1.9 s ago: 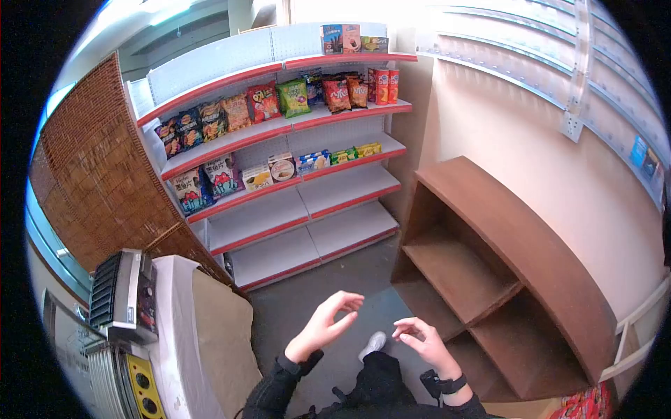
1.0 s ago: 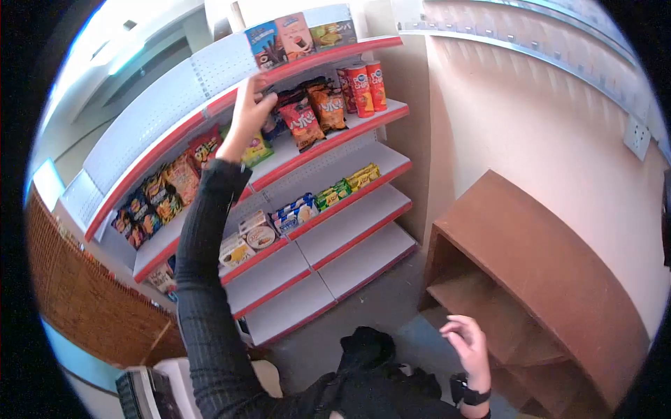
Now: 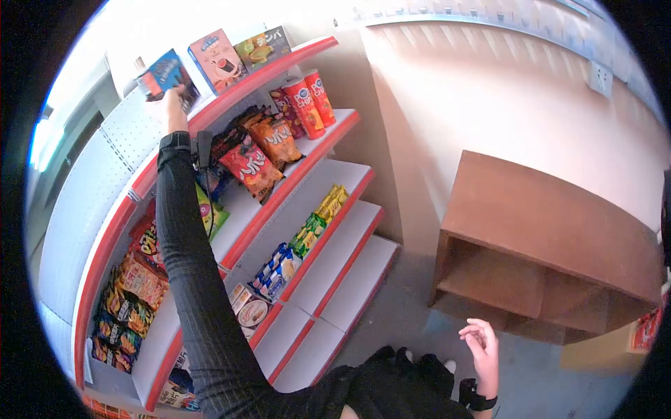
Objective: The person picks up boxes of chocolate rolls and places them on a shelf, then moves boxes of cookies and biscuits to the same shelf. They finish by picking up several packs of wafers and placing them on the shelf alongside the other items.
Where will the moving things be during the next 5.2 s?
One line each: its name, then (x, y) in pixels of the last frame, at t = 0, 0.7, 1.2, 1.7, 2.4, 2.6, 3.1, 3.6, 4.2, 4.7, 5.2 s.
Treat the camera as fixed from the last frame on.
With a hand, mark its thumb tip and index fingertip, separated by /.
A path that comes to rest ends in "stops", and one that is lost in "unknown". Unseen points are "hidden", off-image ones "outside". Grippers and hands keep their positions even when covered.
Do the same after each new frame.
blue LiLa chocolate roll box: (169, 82) (531, 338) (596, 391) (600, 376) hidden hidden hidden hidden hidden hidden hidden
blue LiLa chocolate roll box: hidden (559, 342) (594, 410) (598, 398) hidden hidden hidden hidden hidden hidden hidden
left hand: (185, 88)/(179, 87) (521, 360)/(538, 338) (599, 393)/(599, 391) (603, 376)/(605, 368) unknown
right hand: (466, 336)/(469, 321) (554, 397)/(571, 368) unknown

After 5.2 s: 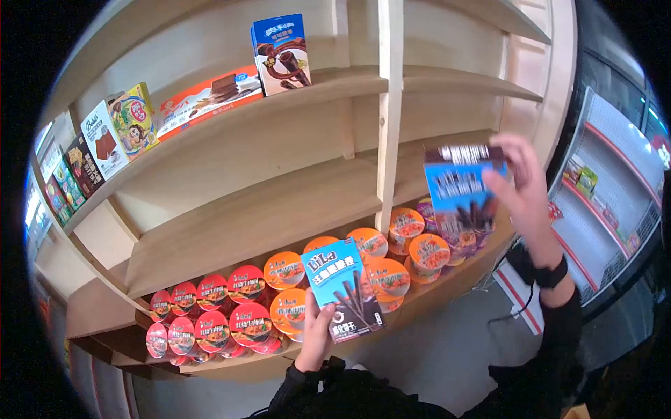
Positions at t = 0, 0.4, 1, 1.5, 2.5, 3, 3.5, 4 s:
blue LiLa chocolate roll box: (343, 290) (313, 289) (306, 291) (308, 285) (337, 233) (373, 22) (331, 27) (326, 27)
blue LiLa chocolate roll box: (464, 194) (375, 42) (328, 41) (322, 39) (326, 26) (326, 26) hidden hidden
left hand: (332, 304)/(322, 280) (302, 300)/(285, 281) (301, 301)/(279, 291) (303, 295)/(282, 284) (341, 246)/(308, 226) (363, 207)/(336, 173) (349, 223)/(324, 187) (347, 256)/(319, 229)
right hand: (484, 174)/(494, 141) (389, 15)/outside (329, 12)/(323, 12) (328, 9)/(315, 9) outside (390, 20)/outside (333, 16)/(323, 5) (325, 17)/(314, 2)

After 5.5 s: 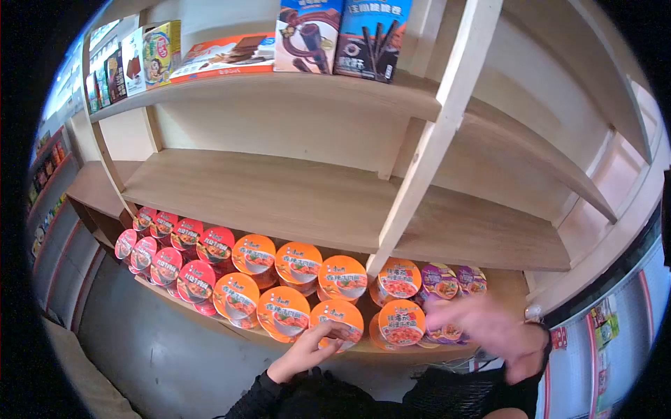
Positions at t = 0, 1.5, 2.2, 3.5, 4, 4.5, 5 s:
left hand: (341, 343)/(348, 326) (119, 404)/(118, 399) (62, 306)/(63, 303) (49, 230)/(50, 228) (44, 215)/(44, 211) unknown
right hand: (525, 357)/(473, 290) (104, 394)/(101, 393) (65, 281)/(64, 282) (56, 208)/(55, 207) (53, 206)/(52, 206) (47, 179)/(46, 177) unknown

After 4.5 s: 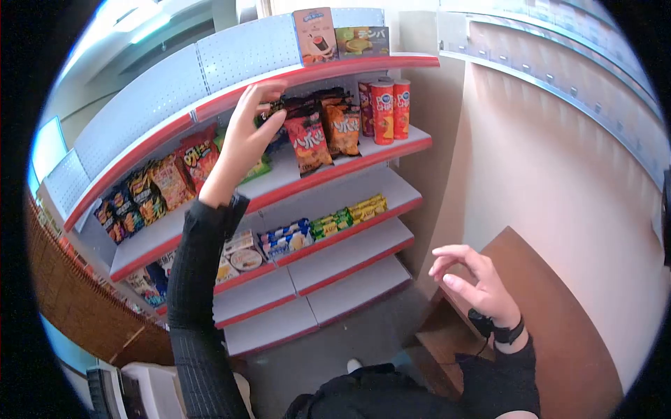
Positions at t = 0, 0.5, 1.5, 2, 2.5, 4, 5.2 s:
pink Oreo cookie roll box: (316, 37) (314, 36) (299, 41) (307, 50) (323, 168) hidden hidden
stack of purple and green biscuit boxes: (362, 42) (362, 42) (360, 43) (360, 30) (460, 294) outside hidden
left hand: (282, 113)/(283, 88) (319, 37)/(290, 21) (297, 36)/(274, 30) (299, 39)/(284, 28) (305, 177)/(306, 157) unknown
right hand: (447, 279)/(437, 253) (374, 94)/(363, 70) (357, 47)/(343, 35) (375, 44)/(348, 7) (433, 303)/(474, 305) unknown

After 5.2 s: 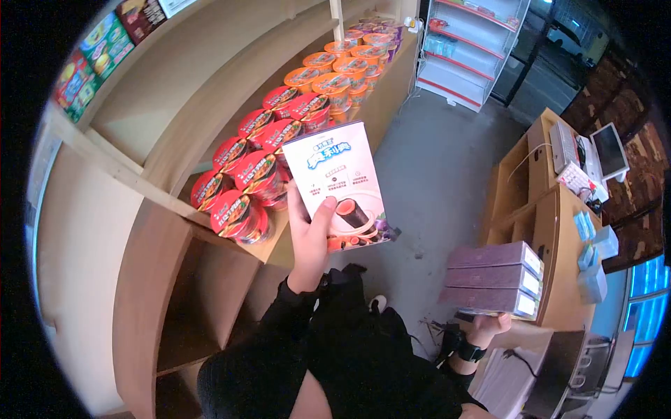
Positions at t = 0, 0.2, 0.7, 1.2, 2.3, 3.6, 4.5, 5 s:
pink Oreo cookie roll box: (339, 189) (343, 138) (409, 48) (425, 2) outside outside outside outside
stack of purple and green biscuit boxes: (493, 280) (493, 243) (501, 143) (500, 90) (423, 27) (406, 9) (404, 16) (406, 15)
left hand: (328, 197)/(310, 169) (336, 143)/(319, 128) (405, 50)/(393, 41) (421, 9)/outside outside outside outside outside
right hand: (504, 316)/(506, 285) (506, 275)/(502, 247) (511, 154)/(508, 150) (514, 98)/(510, 98) (440, 27)/(430, 26) (420, 8)/(409, 8) (419, 17)/(411, 15) (419, 16)/(411, 15)

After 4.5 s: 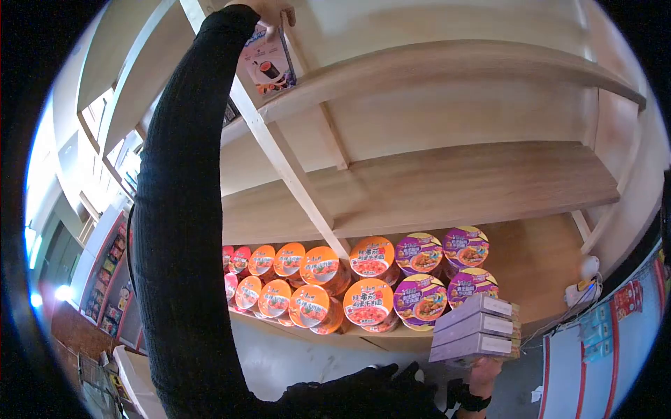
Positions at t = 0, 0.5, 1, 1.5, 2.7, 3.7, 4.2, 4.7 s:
pink Oreo cookie roll box: (268, 58) (263, 71) (258, 80) (206, 70) (210, 69) (239, 83) stops
stack of purple and green biscuit boxes: (475, 329) (482, 331) (478, 326) (467, 308) (459, 319) (421, 333) (398, 346) (412, 341)
left hand: (270, 37)/(284, 27) (250, 48)/(257, 45) (282, 25)/(289, 14) (255, 90)/(252, 88) (262, 88)/(258, 88) (224, 51)/(223, 48) (221, 51)/(218, 48) (220, 53)/(217, 51)
right hand: (492, 360)/(493, 339) (485, 362)/(498, 336) (485, 355)/(496, 330) (479, 336)/(482, 311) (471, 357)/(481, 330) (420, 369)/(440, 340) (387, 381)/(422, 354) (401, 377)/(432, 347)

